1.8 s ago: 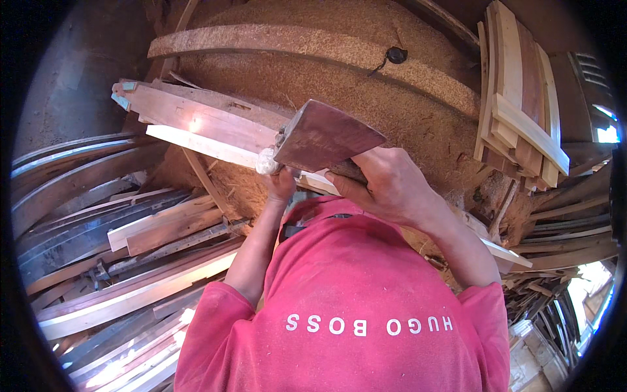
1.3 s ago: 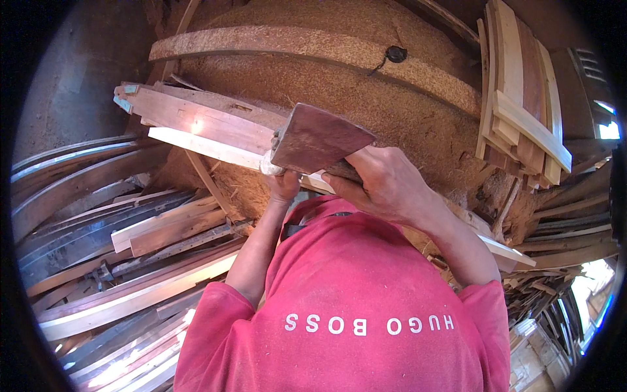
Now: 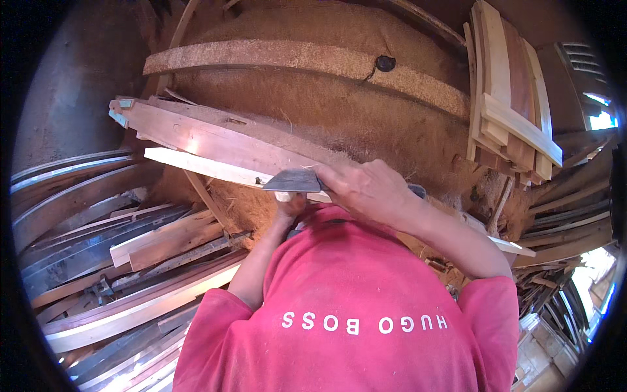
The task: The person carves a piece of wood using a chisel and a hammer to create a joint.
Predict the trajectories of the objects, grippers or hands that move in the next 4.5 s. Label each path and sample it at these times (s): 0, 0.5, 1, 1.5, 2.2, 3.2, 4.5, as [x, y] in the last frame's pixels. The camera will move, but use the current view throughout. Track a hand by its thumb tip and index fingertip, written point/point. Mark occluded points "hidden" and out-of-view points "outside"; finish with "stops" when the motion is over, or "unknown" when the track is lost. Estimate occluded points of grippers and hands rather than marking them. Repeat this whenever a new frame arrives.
hatchet with a broad steel head: [299, 181] [378, 178] [390, 204] [330, 176] [263, 131] [201, 94] [137, 103]
wooden-handled chisel: [284, 196] [233, 176] [211, 173] [183, 158] [155, 204] [163, 101] hidden
long pale plank with a mortise: [321, 197] [321, 197] [310, 191] [274, 165] [247, 160] stops
left hand: [303, 186]/[300, 177] [253, 159]/[247, 160] [226, 165]/[216, 169] [194, 150]/[192, 158] [165, 192]/[161, 198] [171, 105]/[165, 110] [171, 127]/[174, 121]
right hand: [333, 196]/[324, 173] [375, 206]/[382, 193] [385, 223]/[392, 215] [328, 200]/[340, 191] [256, 163]/[270, 149] [181, 119]/[195, 114] [132, 114]/[139, 98]

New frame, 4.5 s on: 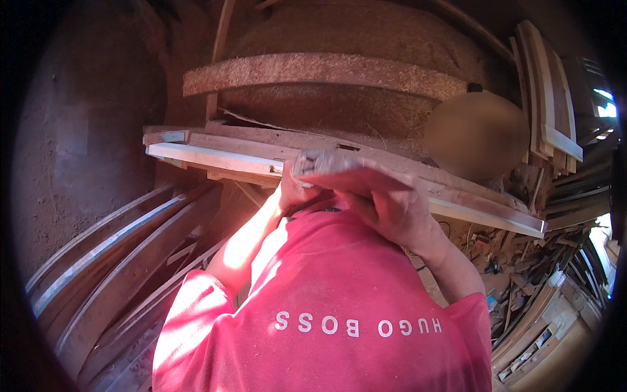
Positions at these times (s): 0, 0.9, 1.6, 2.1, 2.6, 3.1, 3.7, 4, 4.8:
hatchet with a broad steel head: [351, 176] [327, 186] [351, 158] [317, 184] [311, 182] [359, 157] [356, 160] [355, 166] [336, 166]
wooden-handled chisel: hidden hidden [286, 160] [285, 158] [284, 156] [283, 154] [297, 160] [298, 161] [281, 146]
left hand: [322, 179]/[324, 171] [317, 183]/[308, 177] [306, 163]/[305, 162] [313, 181]/[308, 171] [308, 173]/[296, 176] [304, 157]/[299, 161] [323, 166]/[326, 159] [326, 169]/[329, 162] [306, 144]/[301, 147]
right hand: [345, 194]/[352, 170] [348, 202]/[355, 188] [350, 192]/[362, 179] [331, 199]/[339, 184] [334, 203]/[341, 187] [356, 188]/[365, 172] [353, 192]/[362, 176] [351, 195]/[358, 179] [345, 191]/[355, 176]

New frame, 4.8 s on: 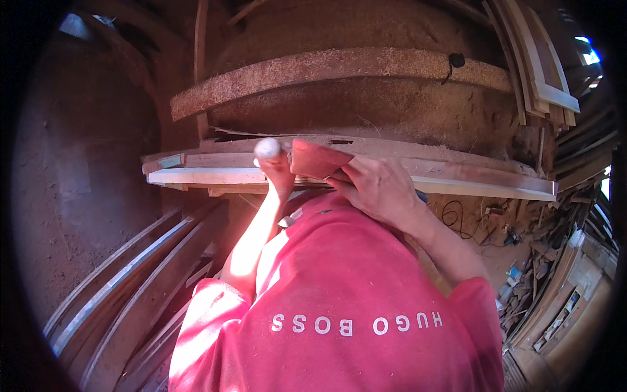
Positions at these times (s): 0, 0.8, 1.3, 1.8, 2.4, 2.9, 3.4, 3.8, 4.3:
hatchet with a broad steel head: [319, 160] [300, 167] [287, 192] [281, 174] [307, 154] [255, 184] [277, 155] [291, 148] [257, 196]
wooden-handled chisel: [269, 152] hidden hidden hidden [249, 165] [230, 157] [212, 148] [245, 164] hidden
left hand: [294, 145]/[289, 149] [283, 167]/[279, 166] [297, 185]/[291, 181] [281, 159]/[274, 160] [271, 167]/[270, 168] [278, 182]/[274, 174] [231, 137]/[236, 138] [269, 166]/[273, 156] [276, 180]/[274, 177]
right hand: [333, 183]/[341, 167] [310, 189]/[312, 167] [305, 200]/[301, 177] [309, 181]/[309, 168] [317, 181]/[322, 161] [292, 195]/[285, 171] [296, 183]/[299, 166] [304, 179]/[311, 161] [289, 202]/[289, 185]

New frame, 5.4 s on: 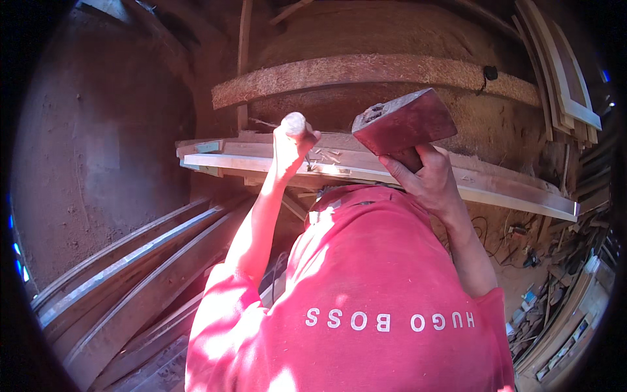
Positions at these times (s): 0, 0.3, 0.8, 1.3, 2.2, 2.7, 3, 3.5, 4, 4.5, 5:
hatchet with a broad steel head: [404, 125] [387, 126] [374, 135] [321, 179] [315, 171] [351, 148] [401, 133] [367, 150] [332, 168] [348, 150] [338, 166]
wooden-handled chisel: [295, 128] [291, 143] [288, 154] hidden hidden [281, 149] [274, 133] [306, 169] hidden hidden hidden
left hand: [316, 134]/[309, 135] [314, 145]/[307, 149] [307, 150]/[305, 150] [315, 168]/[310, 170] [322, 158]/[316, 163] [303, 134]/[304, 143] [289, 130]/[288, 132] [325, 167]/[318, 160] [321, 163]/[316, 158] [330, 162]/[325, 152] [340, 171]/[337, 163]
right hand: [386, 159]/[397, 147] [375, 163]/[385, 150] [366, 171]/[379, 158] [337, 188]/[343, 167] [336, 184]/[345, 164] [363, 174]/[365, 154] [394, 164]/[404, 156] [370, 176]/[377, 159] [360, 180]/[359, 158] [361, 176]/[368, 155] [359, 179]/[363, 161]

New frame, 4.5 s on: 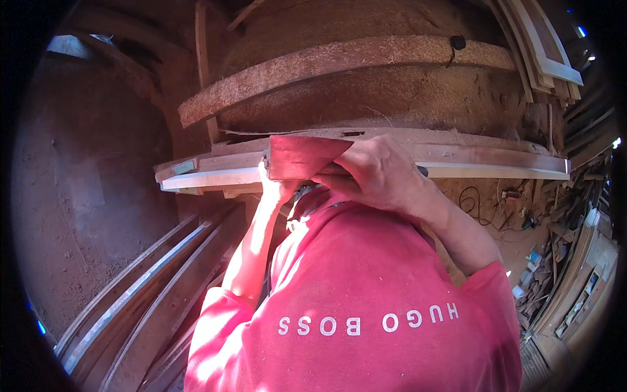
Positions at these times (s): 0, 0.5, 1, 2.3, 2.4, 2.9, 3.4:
hatchet with a broad steel head: [306, 158] [299, 175] [294, 181] [424, 167] [427, 169] [449, 160] [470, 153]
wooden-handled chisel: hidden hidden hidden [312, 166] [310, 165] [305, 161] [343, 168]
long pale plank with a mortise: [358, 171] [358, 171] [358, 171] [373, 170] [378, 169] [409, 168] [418, 173]
left hand: [301, 164]/[294, 155] [313, 172]/[308, 164] [313, 174]/[308, 170] [324, 173]/[314, 165] [325, 173]/[313, 165] [308, 173]/[302, 161] [343, 176]/[345, 158]
right hand: [324, 181]/[328, 159] [323, 185]/[325, 165] [328, 188]/[325, 171] [412, 188]/[421, 188] [415, 187]/[423, 187] [440, 177]/[444, 177] [471, 176]/[476, 164]

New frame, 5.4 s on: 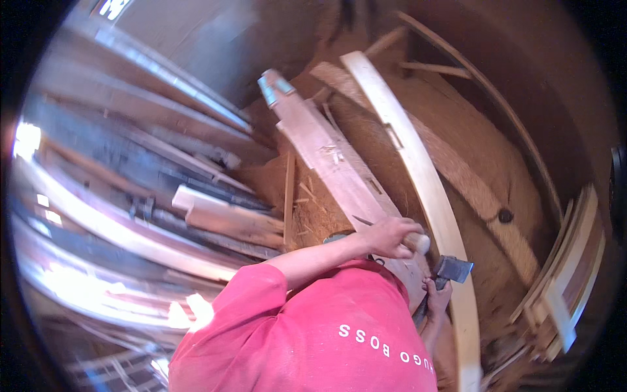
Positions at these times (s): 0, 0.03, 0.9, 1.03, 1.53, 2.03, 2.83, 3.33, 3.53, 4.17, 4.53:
hatchet with a broad steel head: [453, 269] [452, 267] [342, 235] [337, 242] hidden hidden [381, 350] [367, 370] [361, 371] [362, 374] [361, 384]
wooden-handled chisel: [409, 239] [406, 242] [317, 262] [326, 266] hidden hidden [363, 348] [354, 362] [346, 363] [356, 362] [360, 371]
long pale plank with a mortise: [435, 201] [431, 188] [463, 262] stops
long pale plank with a mortise: [108, 230] [108, 230] [108, 230] [108, 230] [108, 230] [65, 259] [131, 291] [204, 227] [248, 200] [350, 281] [379, 297]
left hand: [404, 252]/[416, 232] [404, 257]/[416, 235] [317, 276]/[320, 271] [308, 290]/[298, 270] [150, 237]/[134, 247] [132, 236]/[114, 250] [153, 262]/[167, 236] [178, 311]/[194, 241] [175, 335]/[208, 239] [230, 272]/[274, 221] [329, 207]/[333, 195]
right hand: [427, 278]/[433, 276] [427, 278]/[432, 275] [346, 263]/[343, 250] [340, 266]/[341, 254] [295, 264]/[304, 252] [271, 255]/[286, 242] [360, 353]/[373, 350] [356, 368]/[360, 371] [344, 368]/[347, 369] [355, 365]/[354, 365] [357, 374]/[357, 373]

